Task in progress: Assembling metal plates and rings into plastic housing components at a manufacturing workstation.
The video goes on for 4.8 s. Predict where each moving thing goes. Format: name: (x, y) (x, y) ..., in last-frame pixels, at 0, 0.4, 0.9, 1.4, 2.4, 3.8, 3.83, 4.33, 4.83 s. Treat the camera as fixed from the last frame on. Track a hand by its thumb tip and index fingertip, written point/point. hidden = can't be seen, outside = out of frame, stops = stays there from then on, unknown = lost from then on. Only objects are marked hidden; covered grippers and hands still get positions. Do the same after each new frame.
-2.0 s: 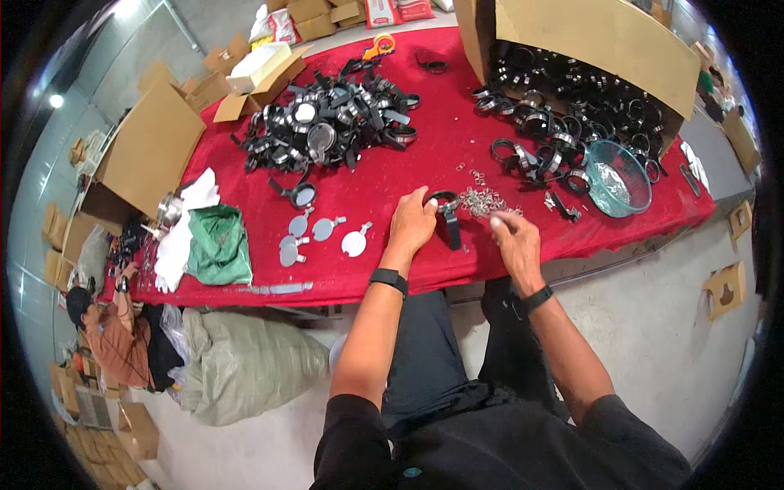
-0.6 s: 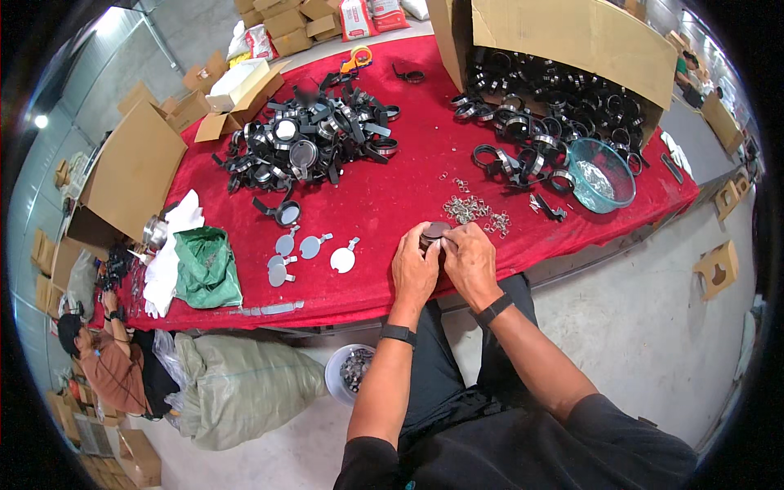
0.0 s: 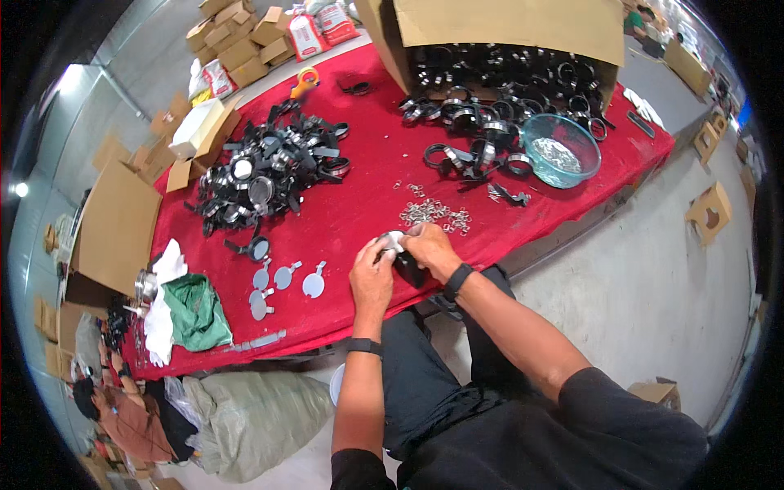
black ring housing with handle: (398, 250) (394, 247) (389, 237) (379, 242) (390, 233) stops
round metal plate with tab: (392, 239) (390, 232) (385, 224) (374, 231) (384, 221) stops
small wire spring: hidden hidden hidden (449, 224) (390, 229) hidden hidden hidden hidden
left hand: (389, 252)/(384, 240) (404, 267)/(388, 233) (394, 244)/(382, 223) (389, 254)/(369, 229) (389, 240)/(384, 222) stops
right hand: (399, 240)/(404, 244) (398, 232)/(404, 233) (451, 223)/(450, 217) (455, 220)/(454, 216) (404, 235)/(397, 233) (508, 196)/(507, 195) (507, 196)/(507, 195) (506, 194)/(508, 192) (430, 221)/(426, 219)

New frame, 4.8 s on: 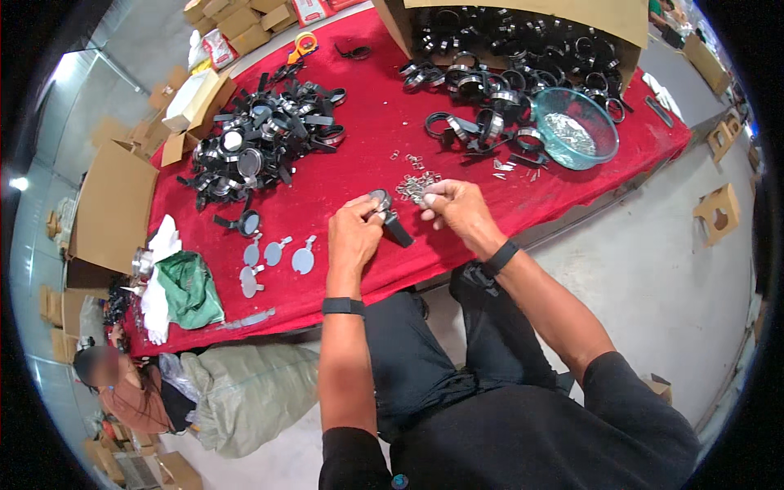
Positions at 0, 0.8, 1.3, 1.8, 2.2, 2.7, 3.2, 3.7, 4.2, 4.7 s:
small black plastic lever: (527, 160) (527, 160) (527, 160) (527, 160) (527, 160) (527, 160) (527, 160) (527, 155) (393, 195) (384, 199)
small metal pin: (423, 200) (384, 208) (379, 214) (377, 215) (378, 216) (378, 211) hidden hidden hidden hidden
left hand: (377, 214)/(375, 200) (375, 218)/(373, 203) (371, 222)/(368, 205) (370, 226)/(369, 208) (369, 228)/(369, 209) (368, 228)/(364, 207) (366, 225)/(364, 205) (385, 222)/(371, 199) (400, 225)/(380, 199) (386, 217)/(377, 196)
right hand: (427, 196)/(423, 194) (388, 204)/(389, 210) (384, 206)/(385, 215) (384, 212)/(386, 215) (384, 212)/(388, 217) (390, 214)/(384, 211) (387, 227)/(384, 212) (528, 164)/(527, 164) (401, 200)/(401, 192) (386, 210)/(393, 199)

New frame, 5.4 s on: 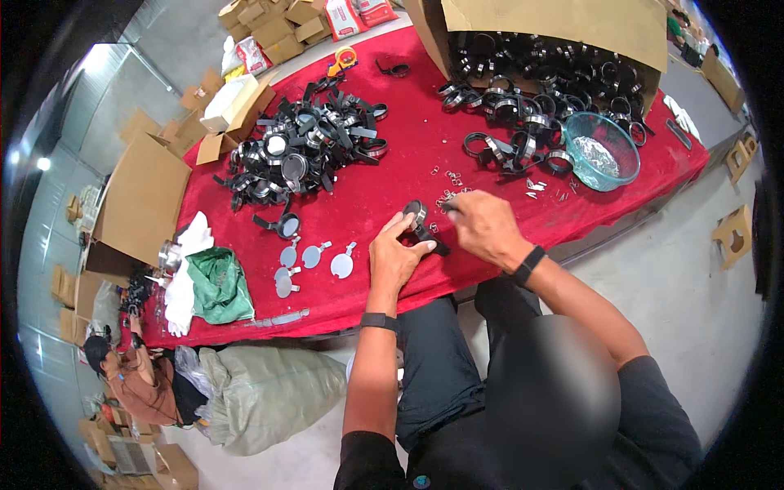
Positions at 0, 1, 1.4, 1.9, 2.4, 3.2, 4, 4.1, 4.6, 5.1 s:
black ring housing with handle: (418, 222) (421, 221) (417, 215) (379, 163) (305, 120) stops
round metal plate with tab: (412, 211) (414, 211) (410, 205) (373, 156) (305, 117) stops
black ring housing with handle: (477, 145) (477, 145) (477, 145) (477, 145) (451, 170) (406, 217) (424, 209) (427, 208) (430, 219) (426, 217)
round metal plate with tab: (342, 265) (342, 265) (342, 265) (342, 265) (342, 265) (342, 265) (342, 265) (342, 265) (374, 206) (428, 206)
small black plastic lever: (448, 206) (542, 196) (571, 194) stops
left hand: (429, 245)/(409, 214) (437, 236)/(414, 210) (438, 229)/(410, 207) (397, 230)/(358, 224) (405, 252)/(374, 232) (390, 233)/(370, 218) (438, 233)/(427, 210) (441, 235)/(430, 210) (425, 225)/(408, 205) (424, 225)/(407, 205)
right hand: (452, 217)/(456, 212) (460, 230)/(461, 225) (518, 208)/(520, 186) (398, 187)/(404, 176) (469, 148)/(469, 141) (418, 229)/(417, 234) (363, 240)/(357, 238) (362, 243)/(359, 242) (382, 196)/(383, 189) (459, 194)/(458, 188)

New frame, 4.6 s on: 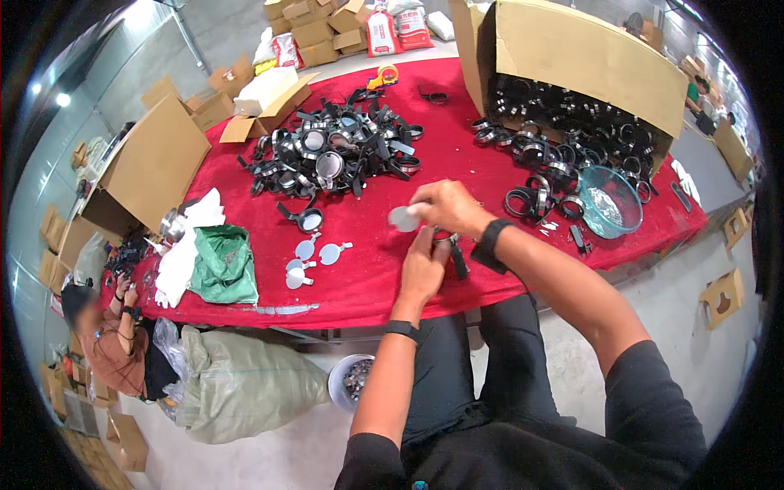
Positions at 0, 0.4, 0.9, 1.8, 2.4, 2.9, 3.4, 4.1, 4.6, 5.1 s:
round metal plate with tab: (404, 218) (448, 228) (446, 228) stops
small wire spring: hidden hidden hidden hidden hidden hidden hidden (498, 226) (443, 235) (439, 235)
left hand: (441, 246)/(427, 225) (440, 246)/(425, 225) (447, 244)/(426, 226) (444, 243)/(429, 224) (430, 239)/(425, 224) (446, 260)/(436, 227) (445, 262)/(431, 228) (445, 262)/(430, 229) (436, 254)/(431, 228) (432, 241)/(433, 227)
right hand: (410, 211)/(411, 206) (476, 222)/(475, 217) (457, 234)/(457, 226) (458, 240)/(455, 233) (440, 224)/(443, 236) (440, 224)/(443, 231) (500, 246)/(499, 239) (502, 221)/(499, 222) (455, 239)/(448, 234) (451, 239)/(443, 235)

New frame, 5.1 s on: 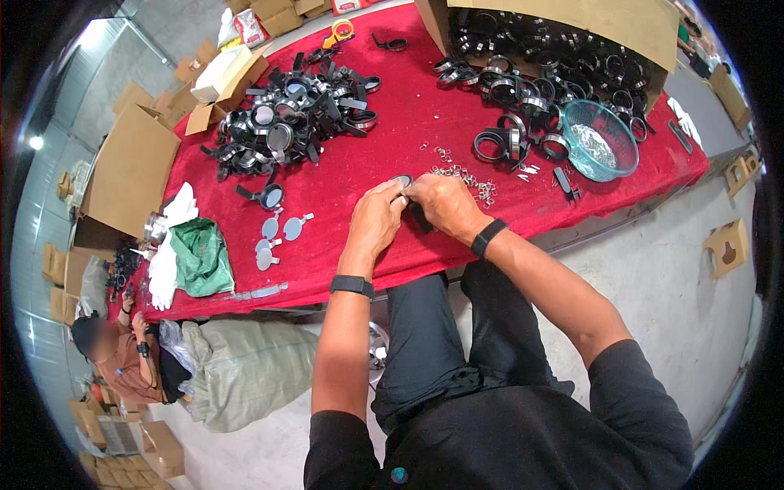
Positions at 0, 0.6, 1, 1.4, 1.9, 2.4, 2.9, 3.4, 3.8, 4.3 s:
small metal pin: hidden hidden hidden (518, 177) (487, 191) (407, 194) (406, 196) (406, 198) hidden hidden
left hand: (400, 199)/(400, 184) (402, 197)/(403, 183) (394, 198)/(395, 184) (397, 198)/(397, 185) (397, 200)/(397, 186) (394, 204)/(394, 189) (394, 204)/(395, 188) (394, 204)/(395, 189) (396, 200)/(395, 186) (418, 219)/(399, 187)
right hand: (419, 195)/(410, 191) (434, 218)/(427, 204) (543, 201)/(544, 197) (523, 181)/(526, 180) (495, 191)/(492, 187) (416, 195)/(409, 189) (414, 195)/(406, 192) (416, 202)/(410, 197) (428, 206)/(421, 193) (565, 190)/(567, 183)

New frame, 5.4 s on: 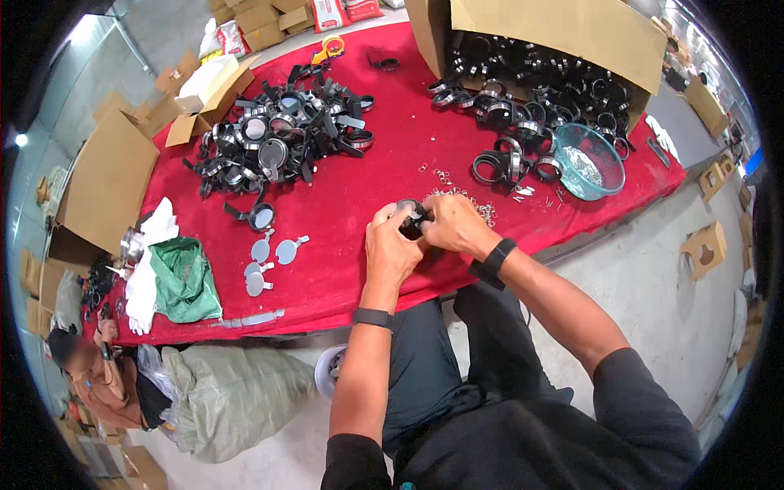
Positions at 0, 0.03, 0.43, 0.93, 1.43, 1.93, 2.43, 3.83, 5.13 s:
black ring housing with handle: (412, 219) (412, 219) (410, 216) (407, 217) (398, 221) (410, 219) (407, 214) (443, 208) hidden
round metal plate with tab: (405, 207) (406, 207) (403, 206) (403, 206) (397, 210) (405, 205) (404, 203) (440, 195) hidden
small black plastic lever: (423, 212) (423, 212) (417, 211) (439, 225) (536, 193) (425, 207) hidden hidden (547, 189)
left hand: (423, 233)/(408, 208) (422, 232)/(408, 208) (418, 227)/(406, 206) (423, 240)/(401, 207) (403, 252)/(389, 210) (421, 237)/(404, 206) (417, 233)/(409, 206) (423, 251)/(428, 197) (377, 259)/(364, 245)
right hand: (423, 230)/(429, 220) (421, 228)/(428, 219) (416, 220)/(428, 217) (458, 233)/(460, 229) (544, 202)/(545, 201) (429, 218)/(434, 214) (418, 223)/(426, 220) (534, 204)/(536, 193) (452, 173)/(454, 156)

